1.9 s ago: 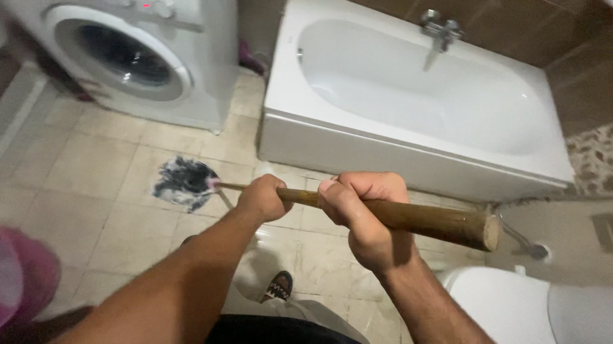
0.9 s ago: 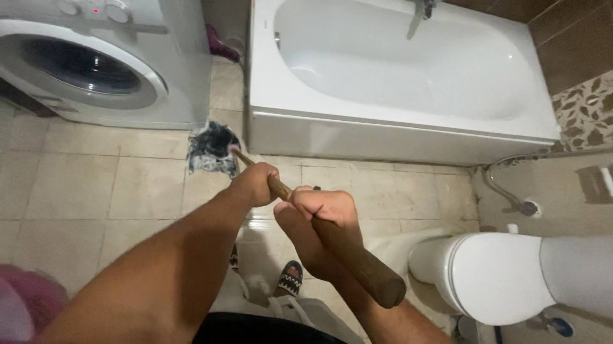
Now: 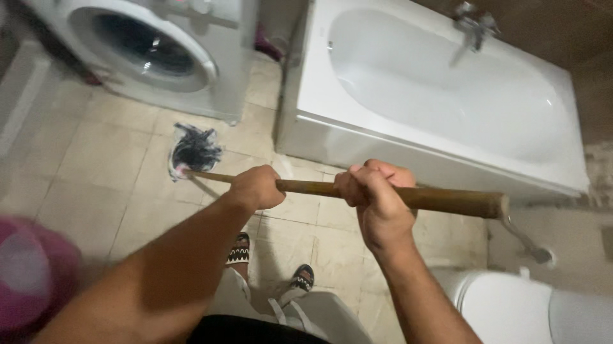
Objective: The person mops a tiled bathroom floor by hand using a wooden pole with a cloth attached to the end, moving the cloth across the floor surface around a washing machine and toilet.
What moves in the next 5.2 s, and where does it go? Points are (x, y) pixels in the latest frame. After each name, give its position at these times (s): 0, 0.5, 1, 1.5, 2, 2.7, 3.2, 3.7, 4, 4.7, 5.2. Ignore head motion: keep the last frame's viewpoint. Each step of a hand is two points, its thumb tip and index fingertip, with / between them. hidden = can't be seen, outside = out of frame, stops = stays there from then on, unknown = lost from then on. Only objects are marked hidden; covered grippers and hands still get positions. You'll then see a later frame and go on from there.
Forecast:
wooden-handled mop with dark cloth head: (295, 186) (284, 230) (421, 253) (487, 281) (355, 249) (261, 256) (379, 265) (434, 272) (396, 261) (285, 262) (291, 296)
left hand: (280, 196)/(279, 192) (263, 238)/(258, 234) (381, 244)/(373, 242) (436, 270)/(427, 264) (328, 245)/(321, 243) (252, 267)/(244, 263) (345, 256)/(337, 256) (396, 259)/(388, 260) (365, 254)/(358, 254) (270, 264)/(268, 259) (282, 304)/(269, 298)
right hand: (359, 170)/(370, 199) (334, 210)/(351, 237) (524, 274)/(531, 308) outside (424, 259)/(439, 289) (299, 230)/(319, 249) (460, 284)/(485, 310) (527, 300)/(554, 330) (474, 279)/(498, 307) (328, 245)/(355, 265) (327, 272)/(350, 291)

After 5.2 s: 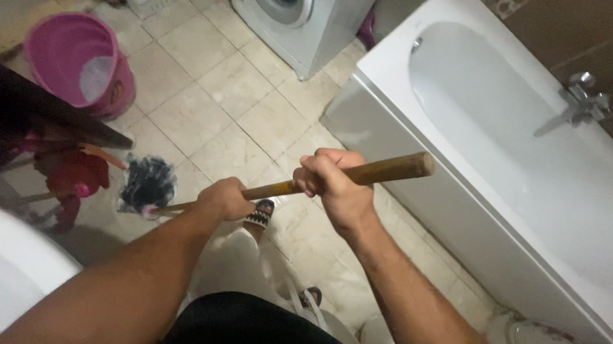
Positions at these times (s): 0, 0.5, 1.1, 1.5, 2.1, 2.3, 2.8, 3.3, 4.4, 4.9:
wooden-handled mop with dark cloth head: (264, 191) (399, 250) (473, 290) (413, 245) (317, 201) (325, 208) (453, 281) outside (384, 256) (455, 303)
left hand: (253, 210)/(244, 202) (362, 237)/(354, 234) (426, 270)/(418, 263) (377, 234)/(371, 229) (291, 197)/(286, 196) (300, 203)/(293, 199) (407, 258)/(400, 244) (457, 330)/(449, 319) (345, 245)/(337, 233) (406, 282)/(393, 267)
right hand: (310, 159)/(323, 186) (502, 288)/(493, 323) outside (507, 282)/(517, 324) (373, 214)/(380, 245) (387, 221)/(387, 254) outside outside (474, 285)/(488, 322) outside

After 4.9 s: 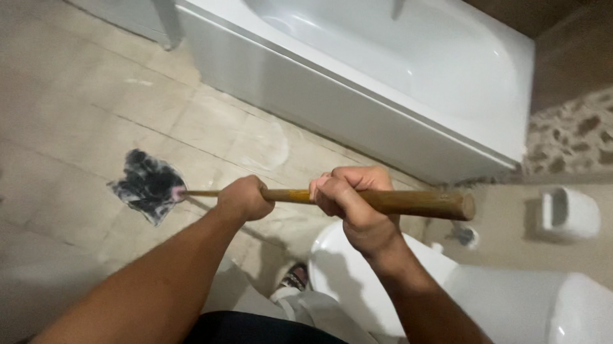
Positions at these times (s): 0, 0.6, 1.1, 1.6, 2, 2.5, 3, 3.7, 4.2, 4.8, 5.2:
wooden-handled mop with dark cloth head: (283, 195) (398, 220) (313, 216) (181, 218) (185, 225) (358, 221) (420, 215) (250, 240) (248, 251) (367, 222) (425, 217)
left hand: (271, 201)/(261, 194) (372, 221)/(363, 214) (298, 225)/(294, 218) (186, 240)/(183, 232) (190, 241)/(188, 237) (338, 221)/(331, 218) (396, 216)/(385, 208) (248, 254)/(237, 247) (249, 263)/(243, 261) (348, 224)/(339, 222) (397, 216)/(389, 206)
right hand: (328, 181)/(340, 215) (477, 232)/(490, 277) (378, 195)/(390, 227) (209, 175)/(217, 198) (209, 188)/(219, 215) (435, 217)/(453, 258) (510, 212)/(525, 253) (283, 196)/(298, 217) (263, 209)/(282, 233) (437, 213)/(452, 254) (507, 237)/(510, 285)

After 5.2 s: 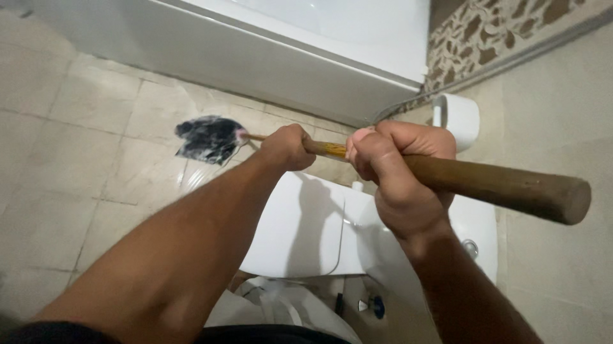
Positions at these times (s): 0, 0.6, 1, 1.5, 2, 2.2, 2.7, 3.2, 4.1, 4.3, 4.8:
wooden-handled mop with dark cloth head: (324, 148) (315, 145) (257, 138) (148, 127) outside outside outside outside outside outside outside
left hand: (312, 159)/(305, 152) (297, 156)/(297, 152) (245, 152)/(246, 146) (155, 143)/(156, 136) (52, 144)/(43, 136) (9, 119)/outside outside outside outside outside outside
right hand: (365, 135)/(374, 182) (346, 140)/(360, 178) (279, 121)/(298, 153) (143, 99)/(169, 130) outside outside outside outside unknown

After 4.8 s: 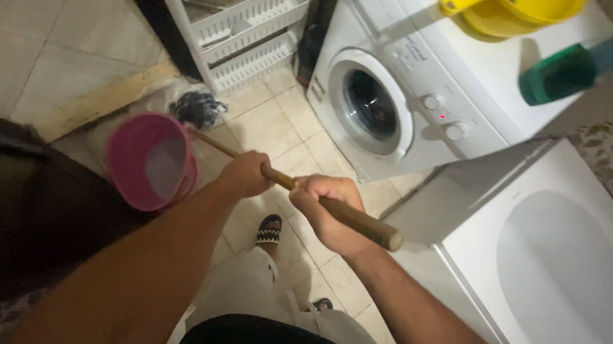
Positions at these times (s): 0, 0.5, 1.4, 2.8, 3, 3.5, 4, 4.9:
wooden-handled mop with dark cloth head: (279, 177) (394, 276) (399, 232) outside outside outside (397, 241) outside
left hand: (280, 175)/(269, 172) (372, 252)/(356, 249) (378, 218)/(364, 216) outside outside (454, 329)/(441, 325) (368, 225)/(351, 221) (415, 320)/(403, 319)
right hand: (293, 194)/(315, 216) (462, 339)/outside (458, 280)/(459, 312) outside outside outside (482, 274)/(473, 304) outside

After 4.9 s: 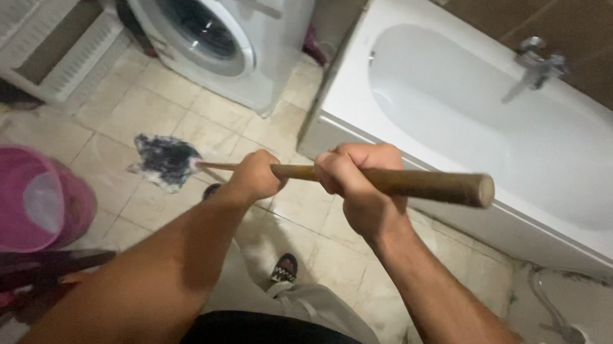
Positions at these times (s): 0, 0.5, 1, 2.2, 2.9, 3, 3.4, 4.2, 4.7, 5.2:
wooden-handled mop with dark cloth head: (292, 171) (356, 205) (252, 211) (321, 200) (403, 237) (375, 242) (286, 274) (308, 251) (410, 250) (365, 268)
left hand: (284, 175)/(276, 181) (341, 202)/(329, 209) (250, 215)/(246, 217) (310, 196)/(305, 203) (377, 232)/(369, 226) (355, 241)/(345, 234) (280, 279)/(274, 277) (298, 249)/(295, 247) (382, 235)/(377, 234) (346, 261)/(337, 254)
right hand: (331, 159)/(340, 196) (412, 204)/(422, 249) (286, 181)/(290, 211) (367, 196)/(386, 236) (486, 230)/(515, 268) (445, 231)/(473, 264) (312, 246)/(328, 264) (346, 238)/(372, 266) (497, 290)/(505, 328) (432, 261)/(457, 298)

